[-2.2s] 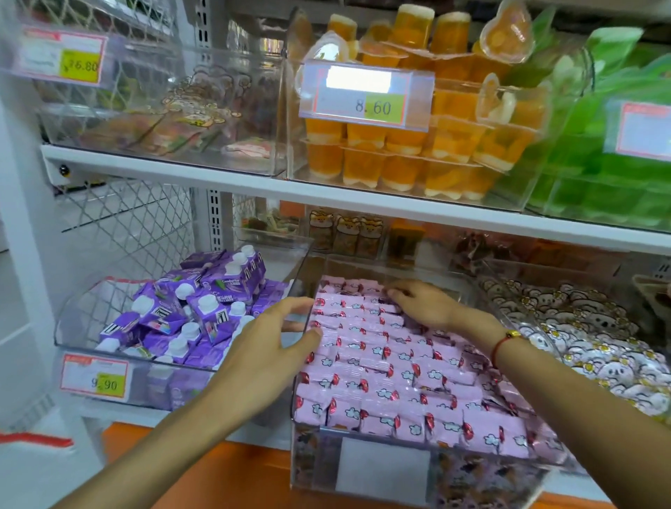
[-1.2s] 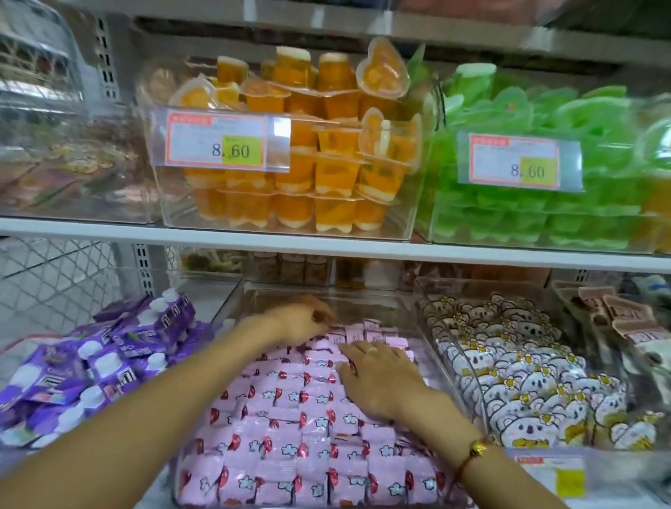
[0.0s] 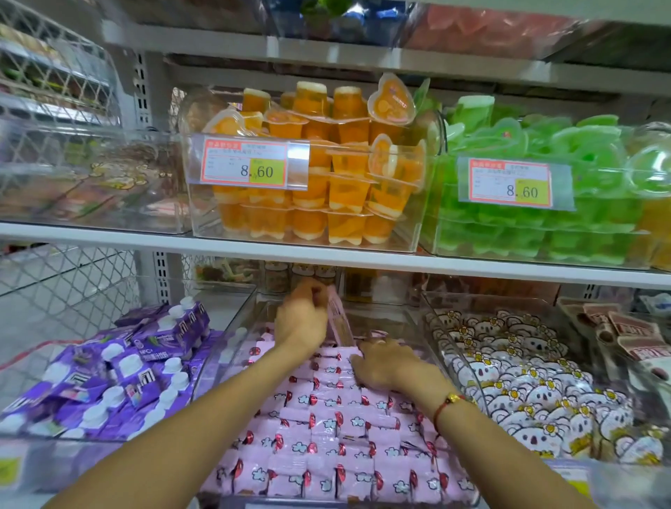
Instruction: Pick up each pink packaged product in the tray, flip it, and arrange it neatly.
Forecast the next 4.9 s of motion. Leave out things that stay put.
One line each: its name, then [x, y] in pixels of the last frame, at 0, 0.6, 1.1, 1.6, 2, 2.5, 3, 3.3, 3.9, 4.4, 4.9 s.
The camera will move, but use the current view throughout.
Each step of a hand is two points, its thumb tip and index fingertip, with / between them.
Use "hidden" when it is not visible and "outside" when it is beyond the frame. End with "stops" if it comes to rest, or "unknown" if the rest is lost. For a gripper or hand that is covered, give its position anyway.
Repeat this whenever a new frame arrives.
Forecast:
pink snack packet: [339, 320] [351, 329] [346, 327] [380, 311] [355, 317] [343, 341] hidden hidden hidden hidden hidden
pink snack packet: hidden hidden hidden hidden hidden hidden hidden [362, 342] [328, 305] [365, 335] [369, 324]
left hand: [324, 284]/[324, 290] [319, 300]/[312, 286] [334, 316]/[345, 323] [283, 314]/[283, 279] [223, 355]/[237, 348] [234, 370]/[241, 360] [333, 328]/[349, 324] [364, 341]/[362, 340] [305, 290]/[307, 287] [327, 299]/[328, 296] [344, 321]/[351, 317]
right hand: [352, 354]/[359, 341] [367, 323]/[358, 324] [398, 290]/[369, 316] [386, 306]/[408, 305] [354, 318]/[353, 292] [343, 342]/[354, 362] [347, 377]/[348, 356] [348, 375]/[347, 356] [354, 363]/[356, 346] [370, 324]/[373, 338] [430, 293]/[391, 312]

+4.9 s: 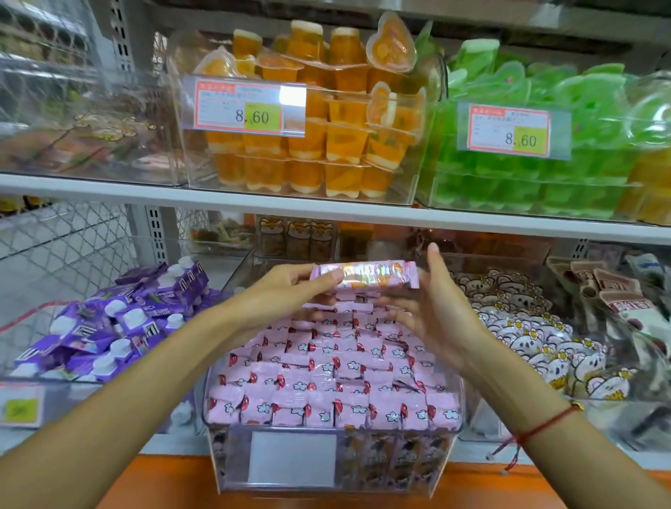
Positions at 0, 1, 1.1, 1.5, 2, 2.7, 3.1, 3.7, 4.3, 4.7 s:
pink snack packet: [365, 276] [358, 294] hidden hidden hidden hidden hidden hidden hidden hidden
pink snack packet: hidden hidden hidden hidden [375, 299] [362, 276] [408, 290] [423, 285] [394, 279] [372, 297]
left hand: [341, 272]/[347, 270] [332, 298]/[342, 293] [328, 300]/[340, 292] [351, 302]/[354, 321] [379, 297]/[377, 295] [327, 249]/[338, 256] [375, 266]/[374, 263] [391, 278]/[395, 301] [354, 300]/[345, 317] [354, 304]/[360, 293]
right hand: [424, 246]/[386, 267] [359, 299]/[352, 290] [360, 302]/[349, 302] [425, 314]/[414, 293] [437, 323]/[424, 312] [431, 295]/[436, 274] [409, 279]/[404, 293] [435, 272]/[423, 278] [392, 278]/[402, 263] [372, 301]/[368, 289]

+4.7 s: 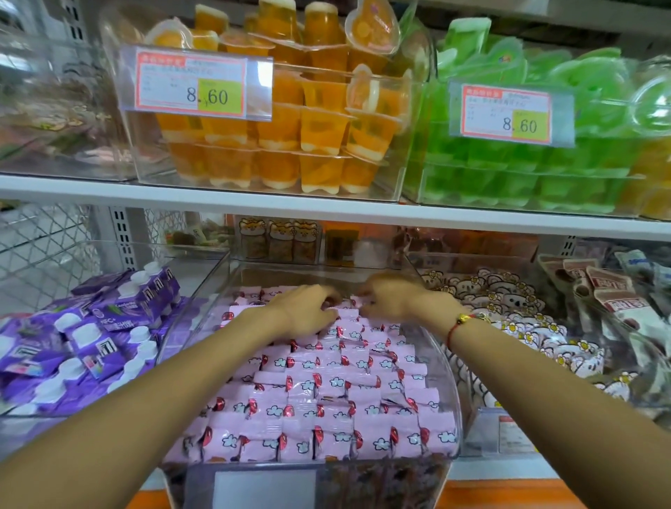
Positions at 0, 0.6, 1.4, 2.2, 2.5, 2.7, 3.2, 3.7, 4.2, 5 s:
pink snack packet: hidden hidden [375, 285] [386, 280] [384, 265] [386, 271] [424, 256] [383, 284] hidden hidden
left hand: [339, 311]/[345, 298] [361, 309]/[362, 305] [376, 256]/[373, 265] [357, 271]/[370, 252] [372, 278]/[371, 271] [374, 275]/[376, 272] [359, 287]/[372, 278] [352, 293]/[360, 294] [366, 298]/[376, 301] [362, 262]/[357, 269]
right hand: [358, 306]/[353, 293] [427, 319]/[405, 306] [420, 315]/[403, 301] [396, 269]/[388, 277] [443, 240]/[399, 273] [419, 251]/[407, 262] [432, 254]/[450, 250] [379, 282]/[377, 269] [413, 300]/[404, 288] [435, 313]/[419, 293]

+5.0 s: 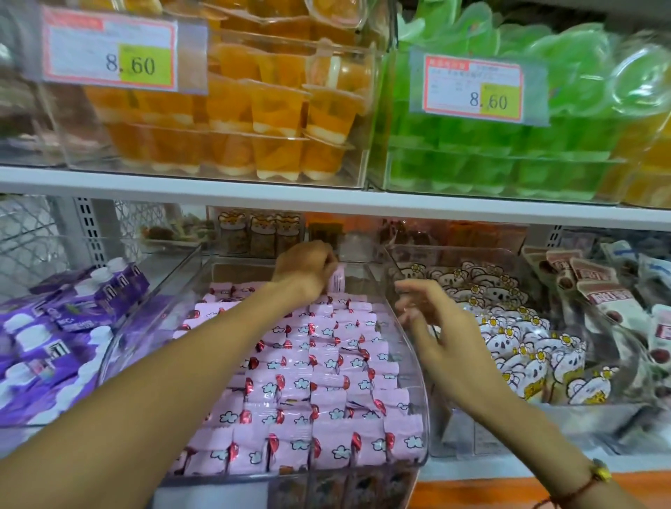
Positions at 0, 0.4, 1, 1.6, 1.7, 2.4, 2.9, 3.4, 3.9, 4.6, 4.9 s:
pink snack packet: [337, 280] [339, 261] [343, 275] [376, 254] [370, 256] [337, 291] hidden hidden hidden hidden hidden
pink snack packet: hidden hidden hidden hidden hidden hidden hidden hidden [318, 296] [314, 279] [289, 261]
left hand: [338, 255]/[334, 263] [299, 241]/[312, 246] [320, 258]/[329, 277] [329, 296]/[341, 292] [326, 300]/[341, 295] [301, 287]/[318, 278] [331, 296]/[340, 291] [316, 289]/[321, 282] [319, 284]/[315, 285] [310, 258]/[309, 262] [265, 230]/[268, 234]
right hand: [410, 308]/[392, 287] [328, 285]/[341, 243] [369, 247]/[355, 266] [383, 244]/[402, 241] [373, 250]/[395, 238] [341, 288]/[328, 279] [388, 308]/[375, 285] [389, 312]/[376, 292] [391, 311]/[379, 296] [348, 286]/[335, 279] [348, 292]/[330, 278]

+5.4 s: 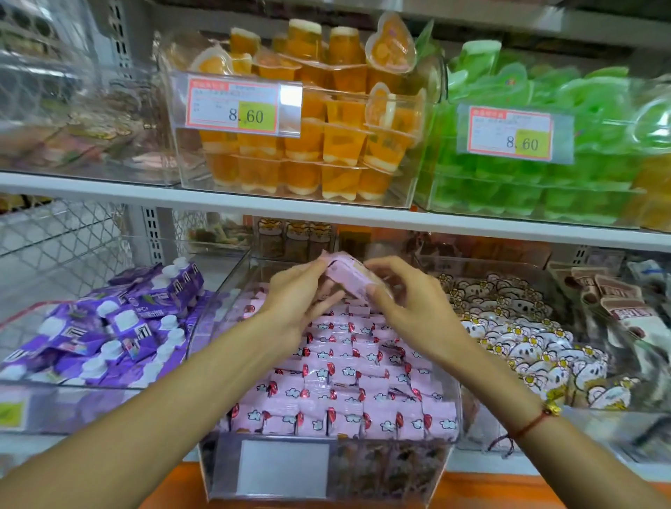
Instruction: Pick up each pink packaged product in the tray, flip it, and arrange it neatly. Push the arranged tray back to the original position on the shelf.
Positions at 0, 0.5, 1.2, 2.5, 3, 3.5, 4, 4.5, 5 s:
pink snack packet: [354, 278] [362, 268] [386, 261] hidden hidden hidden hidden hidden hidden
pink snack packet: hidden hidden hidden hidden [336, 261] [357, 302] [368, 299] [371, 266] [339, 281]
left hand: [331, 257]/[337, 263] [344, 256]/[335, 254] [347, 291]/[352, 294] [339, 290]/[339, 289] [303, 229]/[306, 233] [320, 274]/[330, 277] [353, 293]/[359, 292] [241, 325]/[234, 287] [231, 327]/[236, 300]
right hand: [368, 283]/[360, 262] [396, 245]/[369, 265] [388, 258]/[397, 250] [373, 348]/[360, 325] [382, 332]/[366, 313] [372, 324]/[367, 298] [425, 266]/[376, 300] [380, 257]/[378, 261] [330, 289]/[333, 277]

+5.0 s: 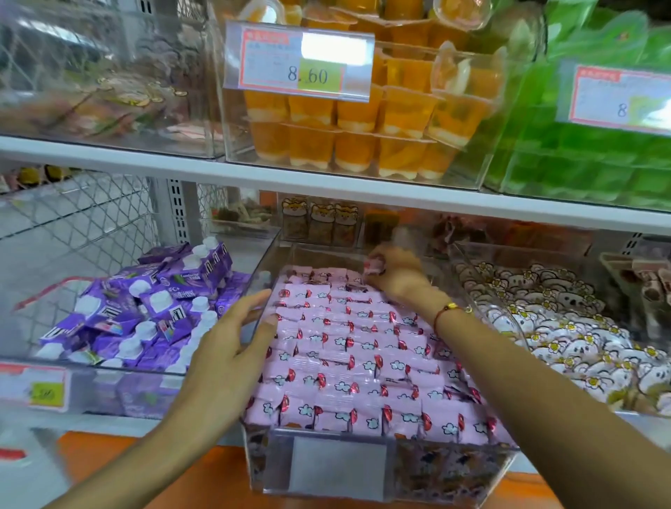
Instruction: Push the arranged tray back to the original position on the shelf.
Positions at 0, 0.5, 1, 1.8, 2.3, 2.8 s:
clear tray of pink snack packets: [365, 373] [365, 373] [365, 373] [376, 372] [378, 322] [374, 337]
left hand: [274, 313]/[278, 285] [282, 313]/[288, 273] [427, 297]/[424, 292] [265, 309]/[245, 314] [276, 264]/[280, 270] [276, 306]/[267, 299]
right hand: [365, 274]/[368, 262] [442, 240]/[427, 227] [482, 304]/[464, 287] [480, 341]/[492, 339] [481, 292]/[488, 307] [434, 332]/[439, 300]

